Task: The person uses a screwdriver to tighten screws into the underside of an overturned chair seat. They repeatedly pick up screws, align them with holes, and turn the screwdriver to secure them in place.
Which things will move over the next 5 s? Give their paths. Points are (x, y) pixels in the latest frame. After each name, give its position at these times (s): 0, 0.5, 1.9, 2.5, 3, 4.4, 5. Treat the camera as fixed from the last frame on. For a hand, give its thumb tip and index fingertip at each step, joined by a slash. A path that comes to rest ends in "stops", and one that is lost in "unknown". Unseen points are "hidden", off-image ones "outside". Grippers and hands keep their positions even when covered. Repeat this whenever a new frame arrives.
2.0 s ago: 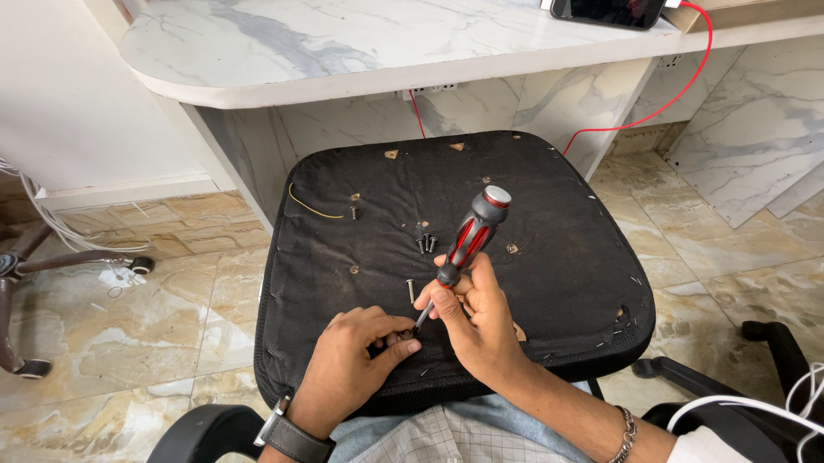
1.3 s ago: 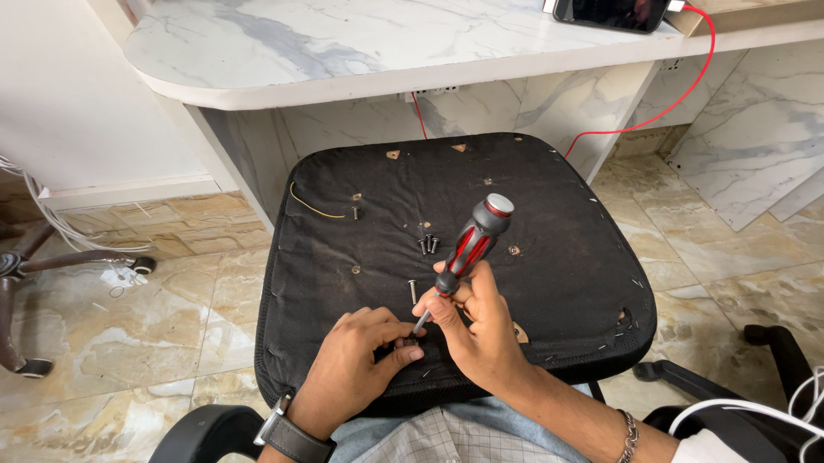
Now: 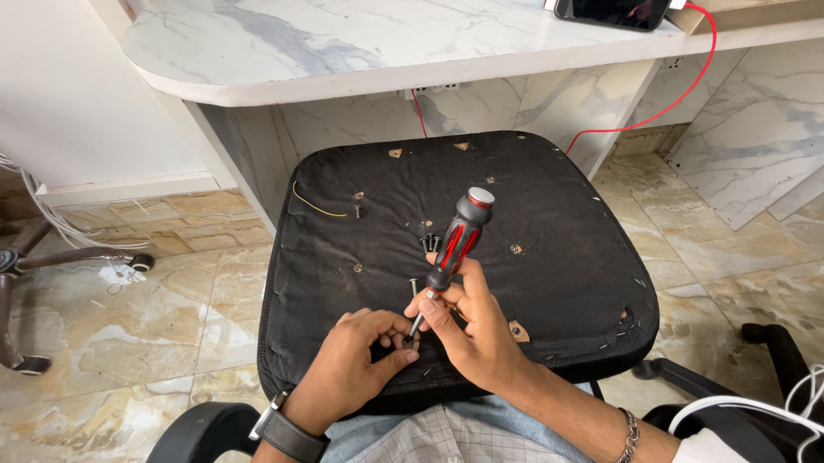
red and black screwdriver: (452, 255) (431, 275) (401, 248) (403, 245) (430, 251) (424, 260) (415, 253)
left hand: (416, 357)/(408, 339) (414, 349)/(402, 335) (414, 359)/(391, 340) stops
right hand: (425, 302)/(428, 262) (405, 319)/(399, 318) (400, 308)/(396, 315) (405, 310)/(400, 309) (413, 304)/(403, 304) (402, 314)/(401, 316) (401, 314)/(396, 314)

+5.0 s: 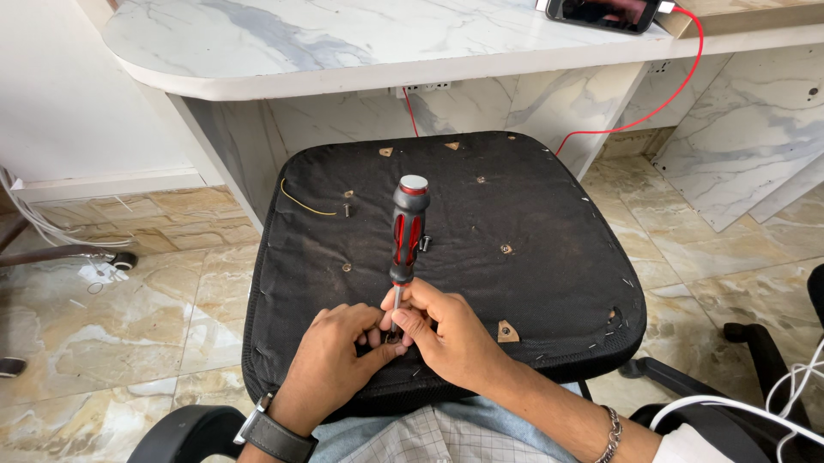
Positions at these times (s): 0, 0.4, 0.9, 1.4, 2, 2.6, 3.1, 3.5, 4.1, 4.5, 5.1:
red and black screwdriver: (406, 251) (408, 249) (416, 252) (423, 264) (431, 284) (421, 275) (431, 276) (431, 286) (423, 274) (420, 261) (398, 259)
right hand: (391, 313)/(385, 312) (393, 312)/(387, 310) (395, 309)/(384, 313) (389, 315)/(388, 319) (384, 330)/(391, 335) (395, 309)/(394, 327) (398, 308)/(395, 327) (395, 316)/(392, 336) (393, 317)/(385, 326) (389, 318)/(389, 320) (391, 315)/(393, 324)

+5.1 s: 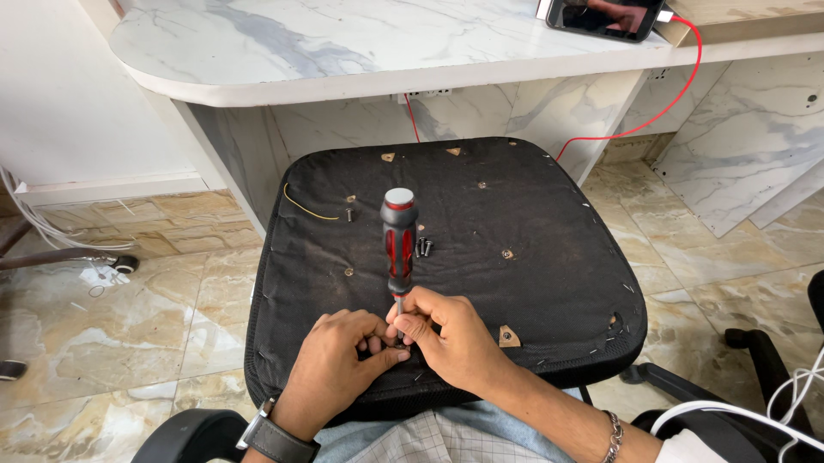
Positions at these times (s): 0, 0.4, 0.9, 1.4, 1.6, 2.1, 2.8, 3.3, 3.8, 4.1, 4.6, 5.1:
red and black screwdriver: (399, 262) (404, 263) (402, 271) (423, 265) (419, 271) (413, 260) (408, 264) (391, 273) (417, 269) (409, 255) (406, 262) (396, 270)
right hand: (392, 318)/(393, 326) (391, 319)/(406, 326) (391, 319)/(400, 324) (397, 310)/(395, 314) (394, 317)/(397, 314) (392, 314)/(391, 316) (395, 312)/(390, 318) (391, 320)/(394, 323) (392, 318)/(397, 316) (396, 312)/(388, 309) (392, 316)/(392, 317) (389, 321)/(396, 322)

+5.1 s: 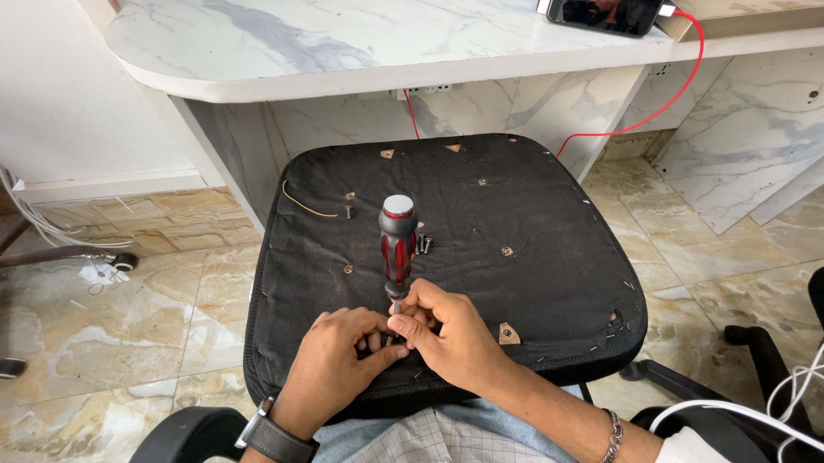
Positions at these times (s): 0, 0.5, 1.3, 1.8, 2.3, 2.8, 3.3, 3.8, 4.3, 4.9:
red and black screwdriver: (397, 268) (407, 268) (409, 257) (414, 256) (414, 255) (409, 254) (413, 259) (417, 270) (411, 260) (409, 263)
left hand: (405, 354)/(376, 350) (405, 355)/(379, 346) (406, 356)/(386, 342) (406, 357)/(390, 339) (406, 356)/(390, 340) (407, 354)/(382, 346) (404, 352)/(380, 348) (408, 352)/(386, 344) (407, 353)/(379, 349) (404, 352)/(380, 347)

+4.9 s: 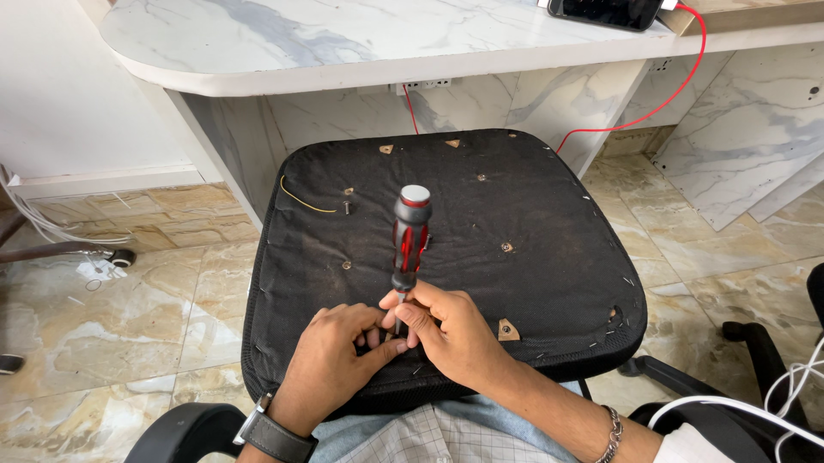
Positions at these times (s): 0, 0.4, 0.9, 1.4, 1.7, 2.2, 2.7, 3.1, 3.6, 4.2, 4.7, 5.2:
red and black screwdriver: (407, 258) (403, 270) (399, 265) (406, 265) (407, 267) (407, 264) (415, 266) (419, 272) (410, 267) (404, 261) (411, 269) (408, 270)
right hand: (396, 307)/(384, 309) (386, 317)/(397, 320) (387, 316)/(401, 319) (392, 314)/(393, 311) (393, 311)/(397, 311) (399, 309)/(393, 309) (410, 307)/(394, 307) (406, 310)/(398, 310) (407, 309)/(393, 311) (397, 309)/(389, 307) (393, 315)/(397, 313) (392, 312)/(400, 315)

